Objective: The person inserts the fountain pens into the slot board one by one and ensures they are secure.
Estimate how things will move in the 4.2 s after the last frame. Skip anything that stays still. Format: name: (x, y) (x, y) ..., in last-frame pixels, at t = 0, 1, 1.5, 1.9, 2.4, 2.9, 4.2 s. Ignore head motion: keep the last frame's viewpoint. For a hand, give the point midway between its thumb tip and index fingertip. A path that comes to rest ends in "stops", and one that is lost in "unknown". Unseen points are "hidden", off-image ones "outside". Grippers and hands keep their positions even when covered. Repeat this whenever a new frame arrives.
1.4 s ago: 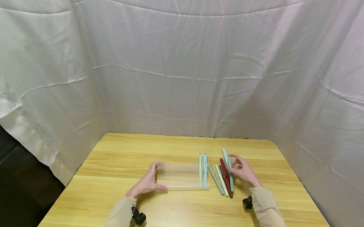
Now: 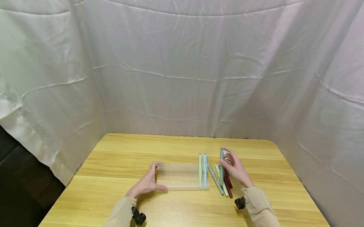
gray-green fountain pen: (222, 169) (212, 166) (208, 167) (204, 168) (200, 170) (198, 171) (196, 172)
right hand: (221, 154) (214, 155) (211, 156) (207, 158) (203, 160) (200, 162) (197, 163)

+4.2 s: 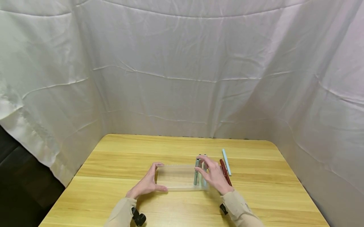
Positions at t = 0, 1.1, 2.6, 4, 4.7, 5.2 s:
light blue fountain pen: (226, 162) (226, 162) (227, 162) (231, 172) (233, 175) (236, 178)
right hand: (196, 164) (195, 162) (226, 158) (229, 165) (230, 165) (232, 167)

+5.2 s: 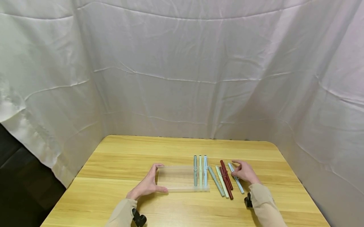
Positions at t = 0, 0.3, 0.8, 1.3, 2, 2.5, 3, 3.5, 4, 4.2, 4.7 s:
light blue fountain pen: (236, 178) (236, 177) (236, 176) (234, 174) (233, 173) (233, 171) (234, 170) (230, 167) (227, 167) (224, 167) (216, 168)
right hand: (233, 168) (233, 167) (234, 166) (232, 163) (231, 160) (231, 157) (227, 157) (224, 154) (221, 155) (219, 155) (215, 156)

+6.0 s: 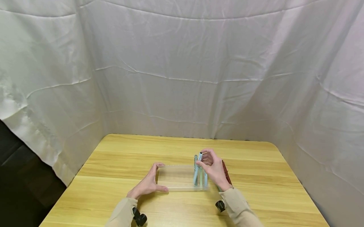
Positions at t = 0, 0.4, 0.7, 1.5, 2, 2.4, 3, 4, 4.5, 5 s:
right hand: (200, 157) (196, 160) (194, 161) (193, 163) (192, 164) (192, 163) (191, 161) (214, 159) (226, 163) (225, 166)

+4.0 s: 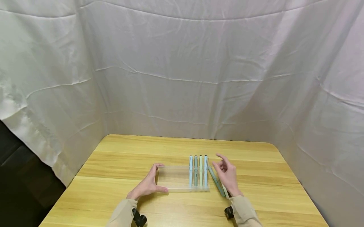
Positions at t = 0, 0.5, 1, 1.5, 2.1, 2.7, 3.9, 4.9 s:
dark red fountain pen: (227, 175) (227, 175) (227, 176) (228, 177) (230, 181) (229, 181) (232, 182) (233, 181)
right hand: (214, 159) (226, 164) (225, 166) (224, 170) (228, 168) (227, 171) stops

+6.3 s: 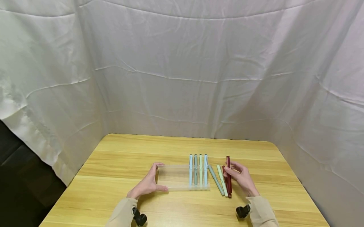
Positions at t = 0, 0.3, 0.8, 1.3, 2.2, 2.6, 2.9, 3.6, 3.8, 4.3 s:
dark red fountain pen: (229, 175) (227, 173) (224, 170) (217, 170) (206, 169) (200, 169) (198, 170) (192, 171) (191, 172) (189, 173)
right hand: (226, 166) (225, 164) (224, 162) (218, 162) (207, 163) (202, 164) (200, 165) (194, 167) (191, 168) (190, 168)

